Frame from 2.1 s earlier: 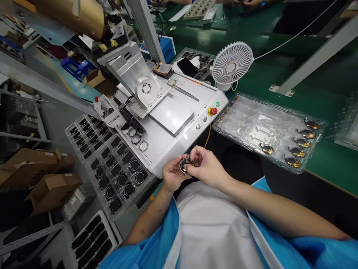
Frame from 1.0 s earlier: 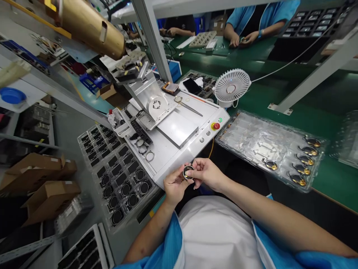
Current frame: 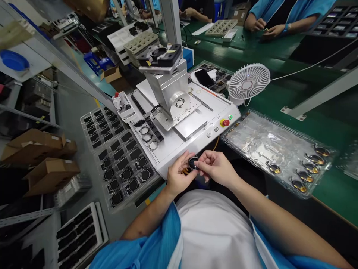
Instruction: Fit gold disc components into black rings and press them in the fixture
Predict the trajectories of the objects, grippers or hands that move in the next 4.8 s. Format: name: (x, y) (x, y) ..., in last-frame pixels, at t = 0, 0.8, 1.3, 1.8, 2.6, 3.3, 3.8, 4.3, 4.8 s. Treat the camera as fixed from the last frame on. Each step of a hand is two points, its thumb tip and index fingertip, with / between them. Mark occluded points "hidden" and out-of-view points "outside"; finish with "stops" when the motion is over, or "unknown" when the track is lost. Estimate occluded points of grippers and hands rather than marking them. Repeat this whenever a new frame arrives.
black ring with gold disc fitted: (194, 163) (243, 153) hidden hidden hidden hidden hidden hidden hidden
black ring: (159, 52) (159, 52) (159, 52) (159, 52) (182, 18) (234, 139) (234, 148) (237, 142) (230, 133)
black ring: (108, 174) (108, 174) (102, 169) (103, 158) (136, 59) (165, 55) (169, 57) (166, 61) (165, 62)
left hand: (198, 172)/(189, 150) (204, 179)/(199, 161) (114, 165)/(115, 165) (111, 159)/(115, 162) (150, 78)/(140, 50) (170, 69)/(168, 67) (172, 53)/(169, 64) (179, 92)/(171, 62) (174, 93)/(170, 62)
right hand: (191, 163)/(200, 166) (226, 159)/(232, 161) unknown

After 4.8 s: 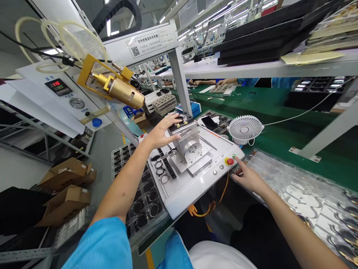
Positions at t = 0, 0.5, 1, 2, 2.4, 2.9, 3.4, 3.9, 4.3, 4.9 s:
black ring: (239, 171) (239, 175) (217, 208) (221, 222) (210, 215) (203, 213) (199, 207) (195, 211) (211, 225) (211, 225)
black disc with gold flex cable: (305, 221) (305, 221) (305, 221) (237, 209) (216, 196) (210, 194) (203, 188) (195, 186) (208, 186) (215, 193)
left hand: (182, 140)/(181, 121) (204, 206)/(204, 193) (216, 212)/(215, 198) (216, 226)/(228, 209) (205, 222)/(212, 192) (199, 220)/(205, 190) (196, 212)/(202, 189) (196, 222)/(193, 189) (228, 249)/(214, 199) (222, 243)/(218, 203)
right hand: (232, 174)/(235, 157) (229, 180)/(229, 166) (229, 212)/(228, 196) (242, 209)/(240, 216) (216, 191)/(212, 184) (215, 195)/(208, 194) (208, 190)/(208, 193) (207, 161)/(216, 162) (208, 191)/(207, 187) (212, 195)/(216, 196)

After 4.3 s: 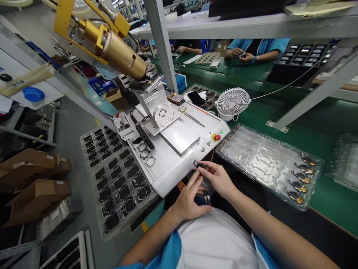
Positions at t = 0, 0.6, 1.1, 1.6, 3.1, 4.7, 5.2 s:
black ring: (200, 199) (199, 198) (191, 183) (190, 187) (191, 186) (194, 182) hidden
black disc with gold flex cable: (197, 164) (203, 170) (200, 181) (193, 186) (193, 185) (194, 182) hidden
left hand: (214, 214)/(203, 175) (209, 210)/(206, 178) (195, 196)/(190, 176) (196, 202)/(188, 178) (195, 196)/(188, 177) (200, 191)/(192, 171) (142, 187)/(145, 183)
right hand: (198, 169)/(195, 165) (202, 173)/(205, 172) (198, 181)/(205, 182) (192, 189)/(201, 183) (189, 185)/(197, 185) (194, 180)/(200, 180) unknown

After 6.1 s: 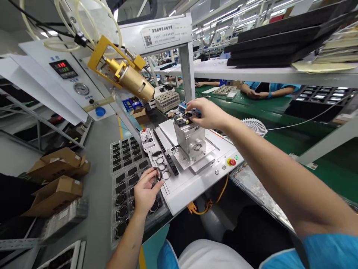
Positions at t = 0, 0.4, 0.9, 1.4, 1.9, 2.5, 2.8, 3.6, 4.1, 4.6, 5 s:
black ring: (189, 116) (194, 105) (242, 163) (240, 168) (234, 172) (213, 205) (210, 207) (211, 213) (216, 218) (207, 215) (202, 210)
black ring: (157, 174) (163, 138) (189, 115) (190, 116) (190, 116) hidden hidden hidden hidden hidden hidden
black disc with gold flex cable: (352, 207) (352, 207) (352, 207) (352, 207) (352, 207) (352, 207) (352, 207) (346, 205) (254, 193) (213, 196) (206, 192)
left hand: (163, 181)/(158, 172) (167, 145)/(167, 141) (195, 128)/(194, 116) (199, 137)/(193, 115) (203, 198)/(204, 188) (212, 210)/(213, 197) (211, 209)/(210, 196) (215, 220)/(212, 208) (221, 233)/(219, 208) (205, 221)/(210, 198) (201, 216)/(205, 193)
right hand: (191, 119)/(186, 115) (193, 112)/(193, 106) (239, 164)/(242, 162) (233, 171)/(237, 157) (232, 174)/(235, 157) (210, 224)/(214, 194) (253, 196)/(253, 186) (357, 213)/(341, 204) (254, 194)/(248, 187) (213, 198)/(214, 203) (210, 157)/(217, 161)

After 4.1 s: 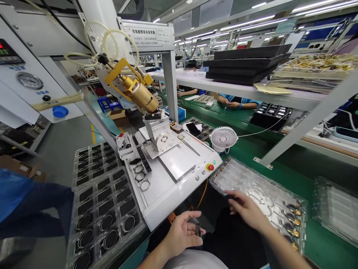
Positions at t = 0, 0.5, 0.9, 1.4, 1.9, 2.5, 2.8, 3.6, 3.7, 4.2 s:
black ring: (197, 228) (188, 227) (183, 222) (191, 233) (198, 234) (189, 215) (190, 217) (189, 220) stops
black disc with gold flex cable: (230, 197) (194, 205) (187, 202) (187, 199) (202, 199) (204, 206) (195, 215) (193, 218) stops
left hand: (202, 244)/(199, 217) (186, 234)/(191, 207) (181, 230)/(187, 202) (197, 248)/(185, 202) (204, 260)/(198, 208) (193, 231)/(189, 205) (190, 232)/(186, 206) (191, 236)/(185, 208) stops
right hand: (230, 198)/(225, 191) (194, 206)/(194, 211) (192, 164)/(198, 168) (189, 199)/(188, 198) (200, 199)/(199, 201) (200, 206)/(203, 210) (190, 217)/(199, 216) (188, 220)/(197, 214) (188, 219)/(197, 214) (186, 216)/(196, 220)

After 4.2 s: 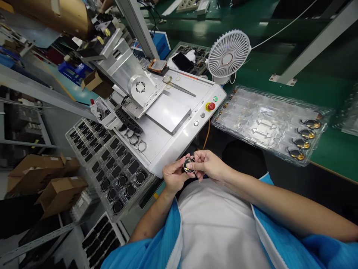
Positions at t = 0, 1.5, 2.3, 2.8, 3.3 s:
black ring: (189, 166) (183, 159) (183, 158) (183, 159) (247, 132)
black disc with gold flex cable: (190, 166) (183, 159) (183, 158) (183, 159) (247, 132)
left hand: (194, 175)/(184, 159) (189, 164)/(181, 150) (190, 163)/(180, 148) (189, 163)/(181, 149) (210, 177)/(207, 158)
right hand: (183, 166)/(197, 164) (181, 163)/(191, 162) (182, 161)/(191, 160) (181, 161)/(191, 160) (248, 133)/(251, 136)

